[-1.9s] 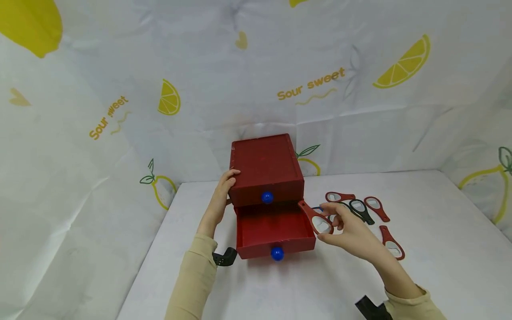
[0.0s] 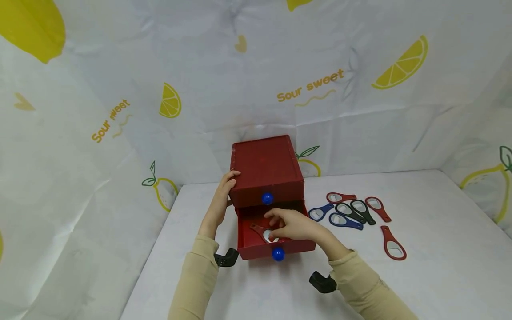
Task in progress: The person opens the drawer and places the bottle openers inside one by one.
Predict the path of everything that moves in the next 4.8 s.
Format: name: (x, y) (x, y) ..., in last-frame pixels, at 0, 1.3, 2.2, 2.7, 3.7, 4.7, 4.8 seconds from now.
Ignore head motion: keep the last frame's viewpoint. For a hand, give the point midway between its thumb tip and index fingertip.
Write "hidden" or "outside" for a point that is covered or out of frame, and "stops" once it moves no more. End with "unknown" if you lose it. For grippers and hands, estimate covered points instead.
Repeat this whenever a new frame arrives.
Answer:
red bottle opener: (393, 244) (393, 244) (392, 243) (391, 244) (361, 220) (291, 217) (290, 216)
right hand: (273, 227) (381, 228) (399, 248) (402, 251) (369, 227) (303, 223) (300, 223)

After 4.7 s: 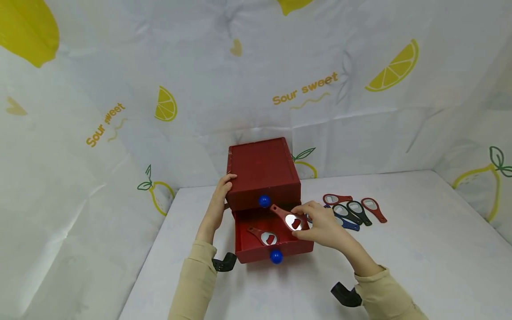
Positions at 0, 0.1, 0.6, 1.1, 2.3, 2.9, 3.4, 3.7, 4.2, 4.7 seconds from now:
red bottle opener: (289, 219) (287, 218) (288, 222) (287, 227) stops
blue bottle opener: (347, 225) (347, 225) (347, 225) (347, 225) (347, 225) (347, 225) (342, 221) (341, 222) (341, 224) (336, 212)
right hand: (300, 225) (297, 225) (296, 227) (297, 231) (321, 209) (348, 220) (355, 227) (357, 230) (358, 232) (353, 222)

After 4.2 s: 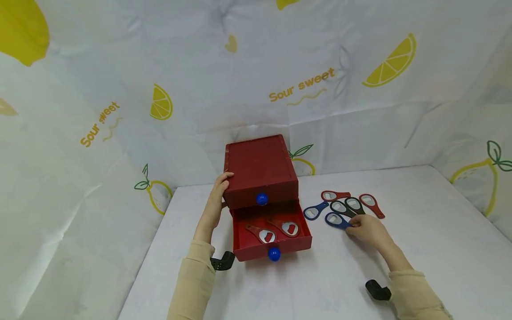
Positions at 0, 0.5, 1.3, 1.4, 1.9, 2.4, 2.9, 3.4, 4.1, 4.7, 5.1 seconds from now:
blue bottle opener: (339, 221) (333, 210) (285, 218) (278, 219) (265, 229) (265, 237) stops
right hand: (356, 229) (351, 218) (304, 224) (297, 226) (280, 232) (279, 234) (284, 222) (319, 213) (350, 208) (358, 217) (359, 219)

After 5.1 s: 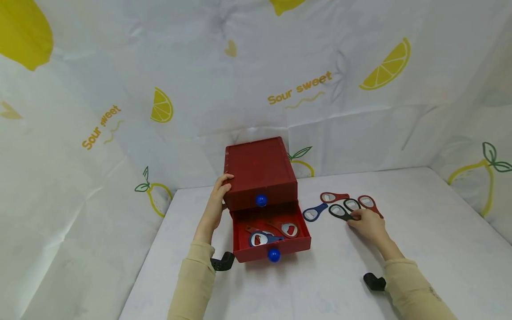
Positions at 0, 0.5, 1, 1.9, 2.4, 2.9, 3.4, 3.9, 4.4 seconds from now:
dark green bottle opener: (342, 212) (343, 208) (330, 208) (285, 223) (280, 229) stops
right hand: (358, 220) (359, 215) (348, 214) (302, 227) (295, 230) (294, 227) (296, 227) (298, 243) (286, 261)

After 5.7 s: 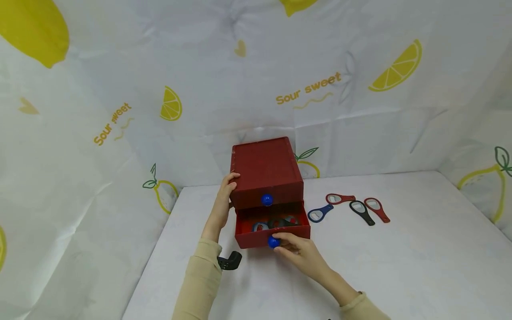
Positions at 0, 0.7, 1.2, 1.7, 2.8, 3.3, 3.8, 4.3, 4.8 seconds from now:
red drawer with blue knob: (273, 233) (271, 217) (270, 214) stops
red drawer with blue knob: hidden (269, 228) (269, 228) (269, 228) (272, 229) (275, 240) (277, 252) (280, 259) (280, 259)
right hand: (280, 245) (278, 223) (276, 217) (278, 217) (278, 236) (281, 252) (284, 267) (287, 277) (299, 259)

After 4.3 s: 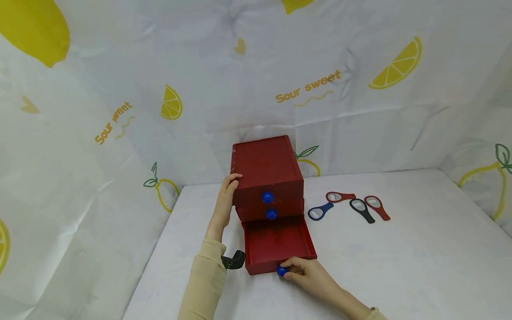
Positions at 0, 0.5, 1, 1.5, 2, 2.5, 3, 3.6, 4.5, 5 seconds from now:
blue bottle opener: (319, 212) (319, 212) (319, 212) (320, 212) (318, 211) (319, 211) (322, 213) (326, 221) (275, 232) (266, 236)
right hand: (287, 274) (299, 257) (324, 216) (331, 208) (336, 210) (336, 216) (339, 218) (345, 229) (293, 238) (282, 239)

